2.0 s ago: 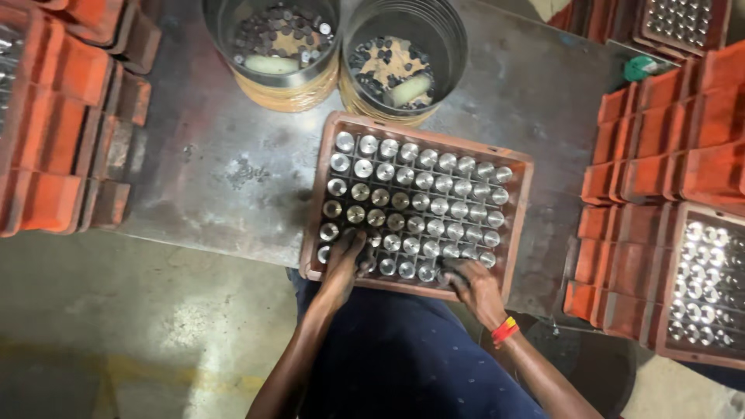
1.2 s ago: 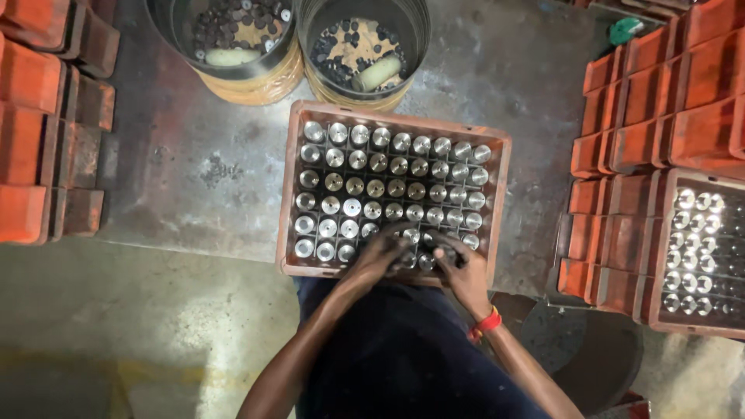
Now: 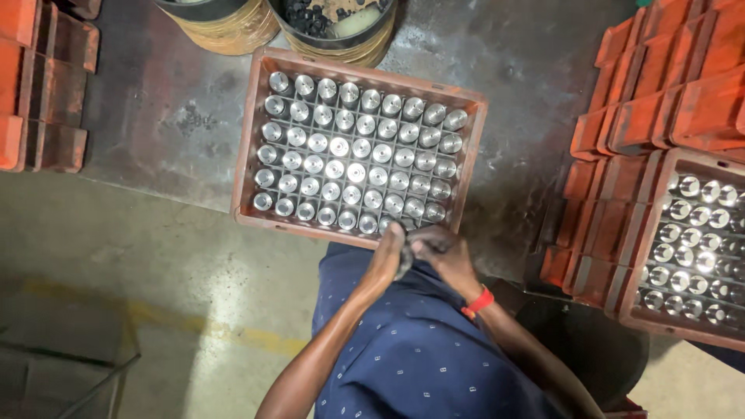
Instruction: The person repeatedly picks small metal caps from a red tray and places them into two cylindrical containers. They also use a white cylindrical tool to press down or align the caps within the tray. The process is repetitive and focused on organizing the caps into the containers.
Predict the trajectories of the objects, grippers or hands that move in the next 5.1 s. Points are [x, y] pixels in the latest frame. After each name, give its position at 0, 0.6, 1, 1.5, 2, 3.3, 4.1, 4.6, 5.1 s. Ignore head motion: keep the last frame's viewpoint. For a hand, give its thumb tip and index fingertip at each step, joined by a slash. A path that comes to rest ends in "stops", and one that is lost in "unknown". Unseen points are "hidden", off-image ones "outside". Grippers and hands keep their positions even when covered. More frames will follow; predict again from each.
red tray of metal cylinders: [357, 154] [357, 154] [357, 154] [355, 153] [354, 151] [410, 169] [406, 158] stops
round container of brownish caps: [215, 16] [215, 16] [215, 16] [215, 16] [215, 16] [215, 16] outside outside outside
ribbed round container of black caps: [335, 23] [335, 23] [335, 23] [335, 23] [335, 23] [335, 23] outside outside outside
handful of small dark caps: [404, 254] [382, 238] [390, 241] [332, 219] [253, 166] hidden hidden hidden [292, 114]
left hand: [395, 225]/[409, 229] [379, 219]/[382, 223] [398, 227]/[406, 222] [343, 211]/[349, 207] [260, 154]/[257, 149] [315, 138]/[309, 144] outside [343, 38]/[358, 12] [304, 100]/[295, 89]
right hand: [415, 242]/[413, 234] [428, 248]/[432, 241] [434, 246]/[436, 233] [451, 232]/[447, 216] [437, 226]/[439, 210] [495, 182]/[510, 180] [334, 49]/[337, 17] [510, 55]/[503, 34] [445, 39]/[441, 18]

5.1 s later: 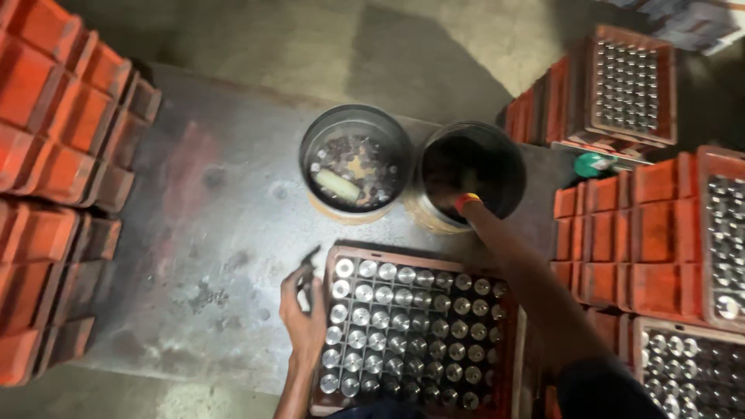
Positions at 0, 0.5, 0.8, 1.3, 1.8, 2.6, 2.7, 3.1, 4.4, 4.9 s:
handful of small dark caps: [305, 293] [282, 337] [286, 349] [295, 347] [375, 347] [322, 364] [320, 368] [336, 365] [352, 367] [335, 355]
left hand: [317, 281]/[307, 268] [290, 323]/[285, 315] [291, 332]/[287, 323] [307, 333]/[303, 322] [362, 323]/[383, 314] [311, 343]/[326, 343] [312, 344]/[323, 344] [331, 340]/[343, 338] [347, 340]/[361, 340] [330, 334]/[340, 326]
right hand: [429, 200]/[423, 182] [437, 215]/[435, 204] [439, 211]/[440, 202] [468, 157]/[465, 169] [372, 311]/[373, 304] [379, 342]/[378, 327] [378, 355]/[372, 342] [370, 355]/[369, 329] [371, 343]/[370, 329] [373, 304]/[371, 290]

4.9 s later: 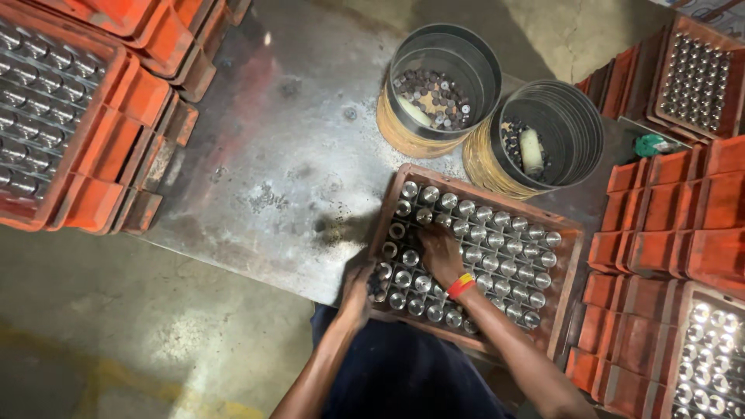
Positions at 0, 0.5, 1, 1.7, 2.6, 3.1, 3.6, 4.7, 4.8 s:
handful of small dark caps: [375, 283] [375, 275] [375, 267] [363, 270] [380, 301] [408, 309] [400, 305] [418, 307] [430, 308]
left hand: [373, 262]/[382, 258] [372, 249]/[384, 258] [382, 252]/[389, 248] [369, 250]/[377, 262] [377, 277]/[383, 271] [419, 295]/[423, 299] [400, 284]/[408, 287] [423, 293]/[428, 293] [437, 303]/[438, 303]
right hand: [417, 243]/[417, 230] [432, 233]/[432, 220] [423, 236]/[423, 216] [434, 198]/[426, 186] [430, 298]/[421, 283] [425, 298]/[423, 287] [440, 297]/[432, 280] [445, 306]/[455, 279] [445, 312]/[451, 288]

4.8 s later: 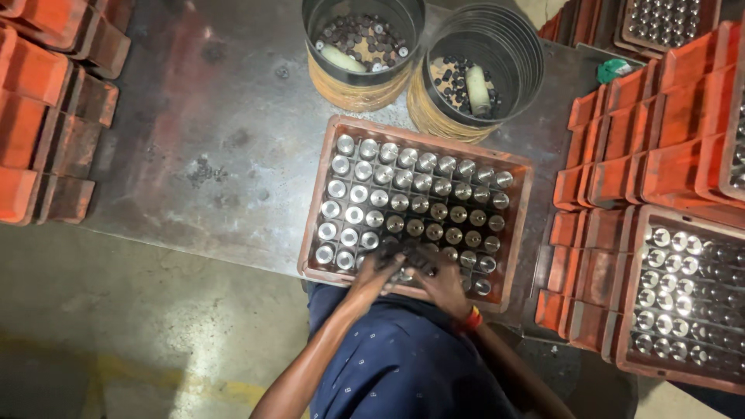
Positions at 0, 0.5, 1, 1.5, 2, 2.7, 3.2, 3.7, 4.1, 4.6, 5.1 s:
handful of small dark caps: [392, 267] [381, 273] [399, 278] [393, 276] [413, 287] [410, 292] [327, 265] [324, 242] [303, 234] [290, 240] [298, 230]
left hand: [399, 260]/[401, 260] [380, 250]/[387, 253] [408, 258]/[412, 257] [392, 250]/[405, 258] [416, 274]/[423, 266] [417, 270]/[417, 263] [321, 242]/[330, 240] [325, 223]/[331, 216] [298, 216]/[307, 211] [283, 212]/[292, 214] [289, 205]/[298, 204]
right hand: [409, 269]/[415, 245] [428, 259]/[425, 248] [432, 272]/[428, 261] [444, 263]/[442, 250] [471, 267]/[468, 257] [436, 281]/[436, 248] [392, 219]/[381, 207] [384, 234]/[380, 220] [481, 81]/[480, 79] [436, 128]/[427, 112] [464, 103]/[469, 100]

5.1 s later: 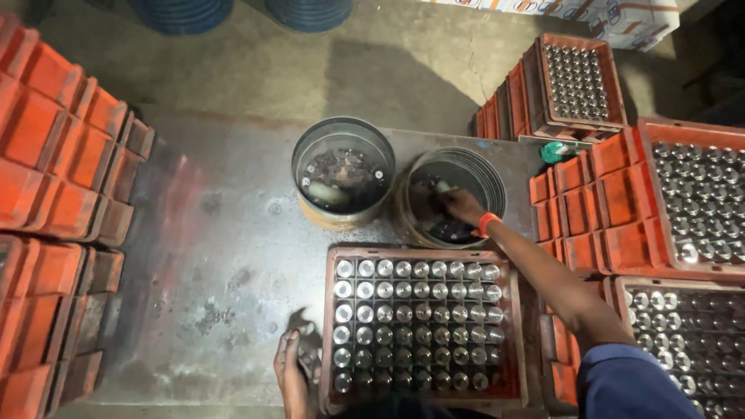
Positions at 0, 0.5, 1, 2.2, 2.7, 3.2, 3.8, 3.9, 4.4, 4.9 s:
handful of small dark caps: [307, 357] [389, 344] [363, 361] [356, 351] [366, 346] [356, 347] [378, 345] [380, 344] [377, 358] [354, 364]
left hand: [295, 334]/[304, 329] [371, 322]/[392, 319] [353, 333]/[365, 332] [348, 328]/[356, 325] [369, 323]/[379, 319] [353, 326]/[363, 320] [375, 326]/[376, 313] [381, 325]/[384, 316] [369, 336]/[382, 332] [352, 343]/[354, 336]
right hand: [436, 200]/[439, 195] [387, 313]/[385, 305] [395, 308]/[393, 294] [397, 285]/[389, 275] [382, 321]/[382, 310] [401, 266]/[389, 255] [382, 318]/[379, 307] [388, 311]/[387, 302] [389, 344]/[383, 329] [407, 262]/[401, 257]

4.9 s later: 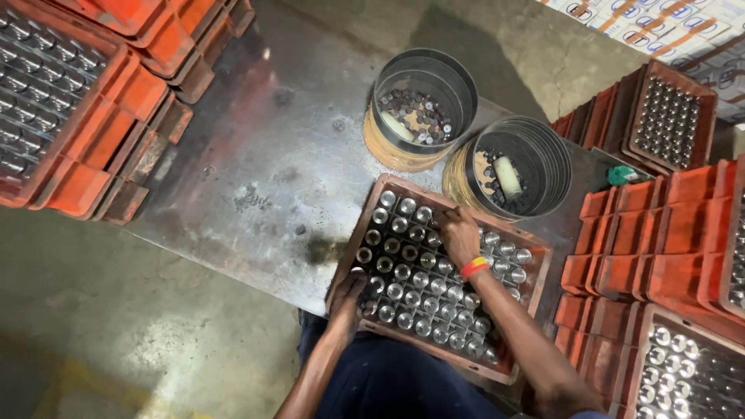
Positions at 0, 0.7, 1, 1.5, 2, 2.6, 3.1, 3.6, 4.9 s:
handful of small dark caps: [359, 299] [364, 305] [365, 298] [381, 309] [360, 304] [346, 324] [347, 326] [363, 318] [399, 318]
left hand: [363, 279]/[367, 275] [364, 283]/[376, 283] [364, 277]/[371, 278] [384, 290]/[393, 290] [356, 281]/[361, 288] [339, 298]/[345, 306] [340, 300]/[350, 306] [360, 292]/[372, 303] [403, 299]/[408, 292]
right hand: [442, 227]/[437, 220] [429, 256]/[429, 248] [433, 241]/[430, 231] [416, 286]/[411, 278] [431, 262]/[423, 252] [411, 277]/[397, 261] [404, 270]/[396, 259] [425, 277]/[414, 265] [418, 302]/[417, 288]

